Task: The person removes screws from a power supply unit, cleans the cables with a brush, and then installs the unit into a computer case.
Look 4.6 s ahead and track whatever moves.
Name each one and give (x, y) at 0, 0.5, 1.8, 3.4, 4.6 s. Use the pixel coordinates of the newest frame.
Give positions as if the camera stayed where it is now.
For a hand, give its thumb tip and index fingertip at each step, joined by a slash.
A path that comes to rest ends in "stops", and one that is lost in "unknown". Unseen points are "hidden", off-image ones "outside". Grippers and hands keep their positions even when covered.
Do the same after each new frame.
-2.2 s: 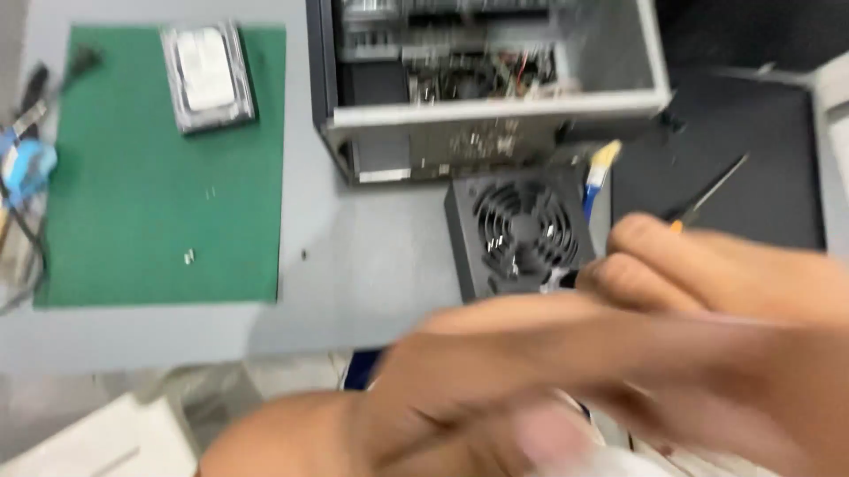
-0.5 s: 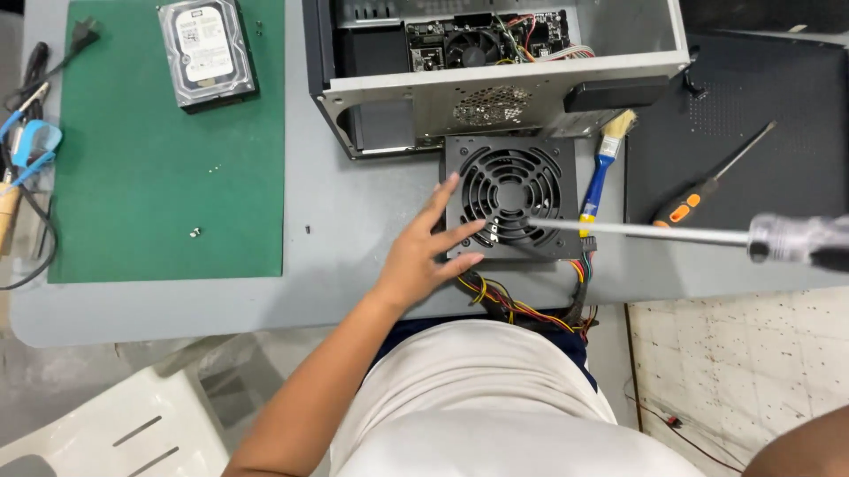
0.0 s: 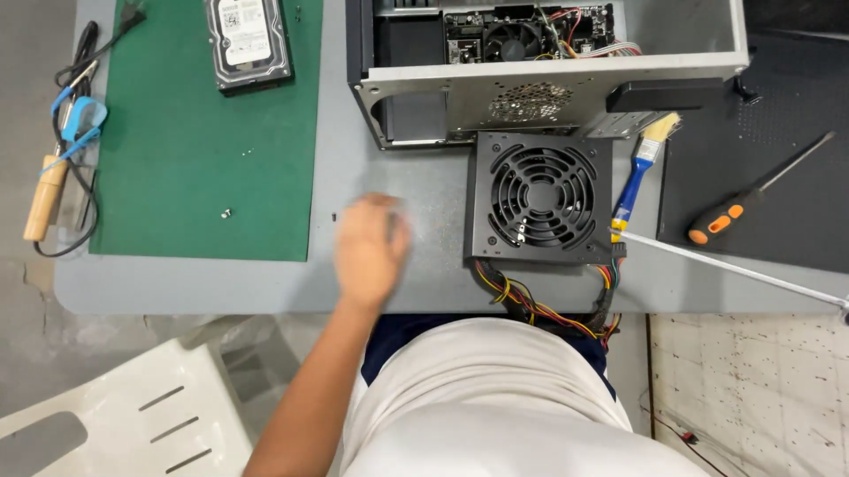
long screwdriver with black and clear handle: hidden (759, 311) (712, 326) (747, 245) (714, 252)
small black screw: (334, 216) hidden (513, 271) (652, 288) (642, 269)
left hand: (403, 222)/(394, 211) (363, 223)/(365, 207) (493, 273)/(486, 256) (487, 242)/(520, 208) (490, 250)/(519, 212)

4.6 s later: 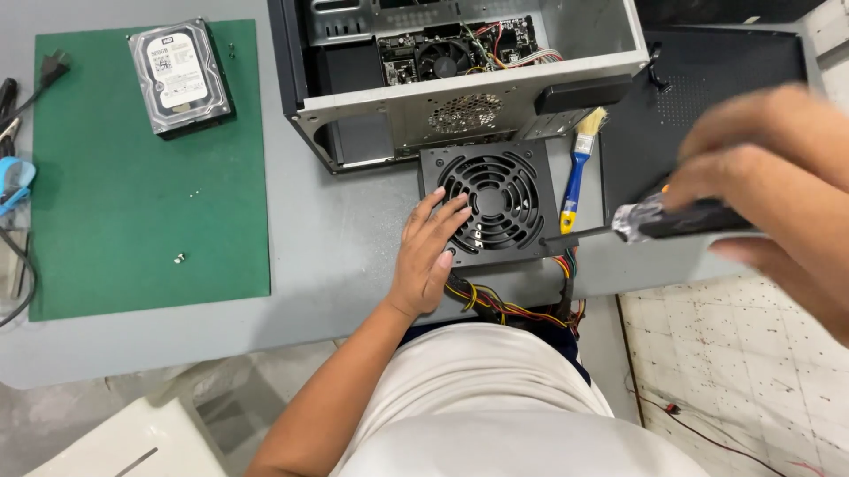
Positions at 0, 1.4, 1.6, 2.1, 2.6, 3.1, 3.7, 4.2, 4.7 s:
long screwdriver with black and clear handle: (637, 223) (632, 223) (639, 220) (645, 233) (641, 223) (655, 203) (650, 232) (639, 252) (729, 235)
left hand: (446, 252)/(469, 211) (444, 252)/(468, 211) (449, 255)/(469, 212) (452, 260)/(469, 213) (468, 253)/(470, 212) (470, 253)/(477, 226) (468, 253)/(475, 227) stops
right hand: (698, 241)/(693, 187) (711, 251)/(685, 215) (680, 230)/(718, 198) (698, 273)/(691, 206) (661, 228)/(690, 166) (689, 187)/(749, 135) (757, 258)/(720, 206) (692, 291)/(702, 249) outside/(836, 251)

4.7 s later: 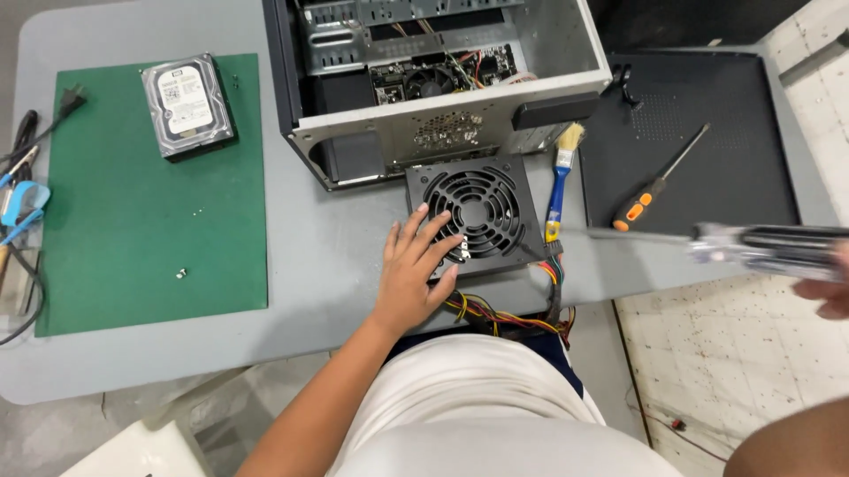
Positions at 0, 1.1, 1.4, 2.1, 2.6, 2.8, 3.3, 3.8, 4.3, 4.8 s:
long screwdriver with black and clear handle: (710, 242) (236, 233) (270, 231) stops
bundle of multicolored power cables: (520, 322) (520, 322) (533, 316) (651, 305) (624, 282) (597, 293) (630, 299) (595, 286) (607, 265) (568, 296)
blue and yellow paintbrush: (561, 179) (561, 179) (561, 179) (561, 179) (561, 179) (561, 179) (561, 179) (561, 179) (581, 182) (718, 324)
left hand: (456, 264)/(462, 241) (252, 261)/(225, 245) (372, 222)/(378, 202) (632, 316)/(602, 283) (636, 331)/(620, 296) (590, 300)/(578, 304) (585, 317)/(592, 311) (597, 336)/(593, 293) (614, 287)/(581, 306) (575, 328)/(568, 323)
right hand: (832, 247)/(811, 254) (558, 327)/(551, 314) (584, 304)/(578, 307) (632, 324)/(630, 311) (605, 328)/(598, 321) (577, 352)/(575, 336) (624, 317)/(653, 263) (569, 315)/(588, 303) (586, 216)/(595, 213) (831, 359)/(795, 366)

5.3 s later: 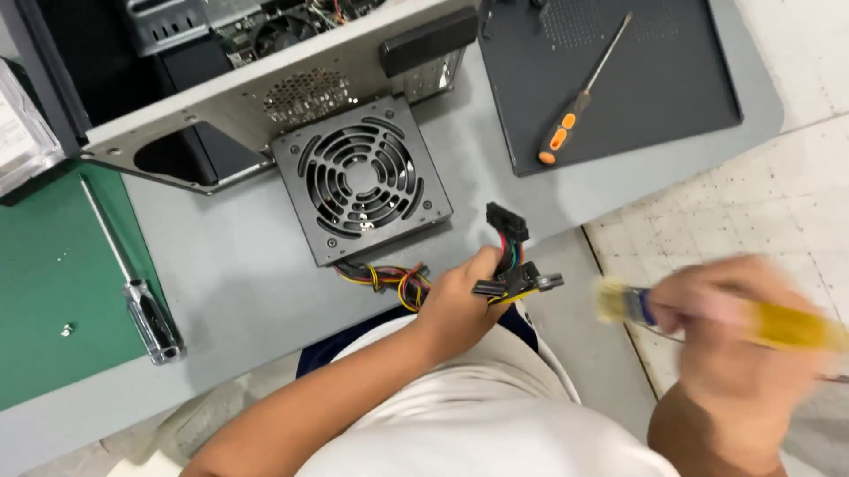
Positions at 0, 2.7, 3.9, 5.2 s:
bundle of multicolored power cables: (488, 284) (488, 288) (487, 322) (494, 323)
blue and yellow paintbrush: (710, 315) (588, 370) (683, 282) (680, 336)
left hand: (511, 295)/(499, 282) (512, 305)/(504, 264) (515, 331)/(502, 315) (512, 321)/(500, 300)
right hand: (666, 307)/(670, 313) (684, 284)/(719, 230) (825, 230)/(740, 256) (658, 308)/(641, 323)

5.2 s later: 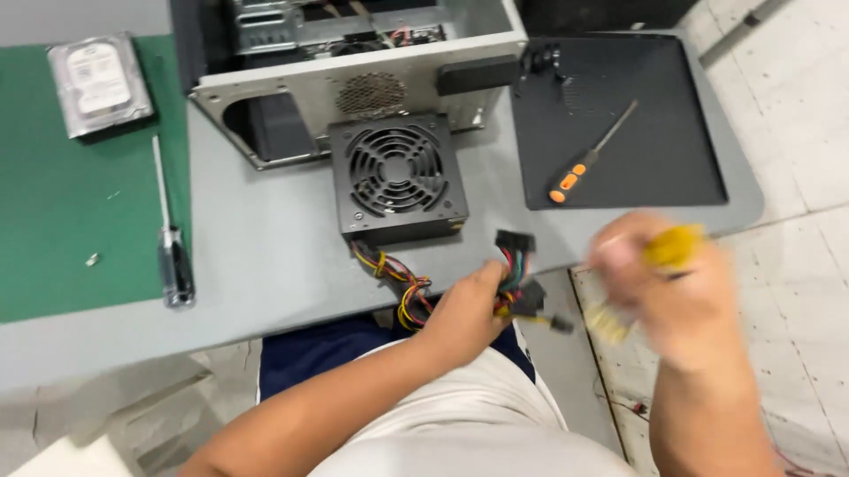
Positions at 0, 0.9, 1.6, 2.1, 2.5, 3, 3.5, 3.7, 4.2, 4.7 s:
black power supply unit: (397, 175) (397, 175) (335, 127) outside (326, 91) (279, 13) outside outside outside (263, 15)
bundle of multicolored power cables: (488, 297) (490, 205) outside (405, 32) stops
blue and yellow paintbrush: (643, 281) (534, 130) hidden hidden hidden (484, 142) stops
left hand: (503, 312)/(496, 287) outside unknown
right hand: (624, 234)/(612, 258) (473, 174)/(469, 144) (386, 111)/outside outside outside outside (330, 7)/(344, 28) (318, 7)/(313, 9) outside (282, 36)/outside

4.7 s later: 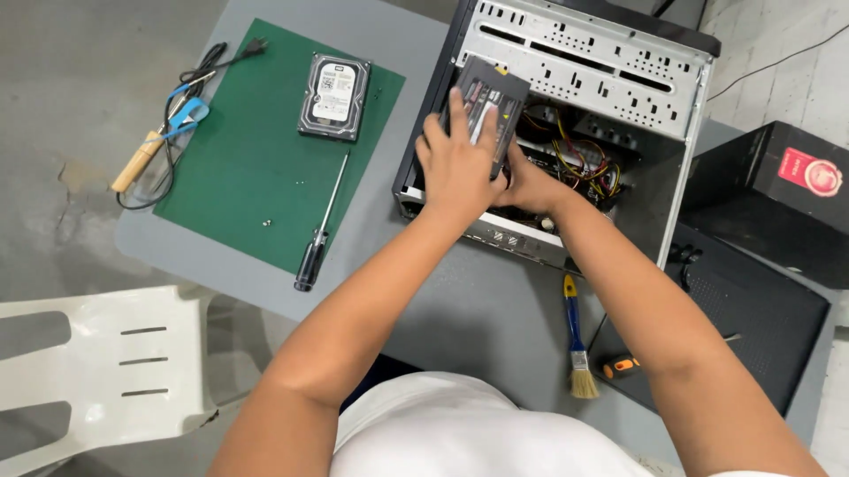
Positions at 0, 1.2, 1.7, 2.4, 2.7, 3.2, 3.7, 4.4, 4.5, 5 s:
black power supply unit: (475, 126) (470, 141) (466, 136) (470, 152) (459, 155) (459, 158) (456, 200) (450, 203) (452, 203) (448, 208)
left hand: (503, 174)/(497, 109) (508, 153)/(480, 78) (502, 152)/(482, 87) (496, 180)/(499, 122) (478, 164)/(487, 127) (482, 168)/(470, 97) (497, 204)/(468, 150) (489, 187)/(468, 166) (499, 199)/(467, 161) (481, 207)/(447, 140)
right hand: (480, 189)/(501, 147) (478, 211)/(509, 130) (473, 210)/(507, 128) (485, 225)/(491, 150) (481, 220)/(481, 148) (471, 219)/(479, 174) (485, 282)/(495, 263) (405, 304)/(419, 274) (404, 302)/(412, 282) (491, 326)/(498, 314)

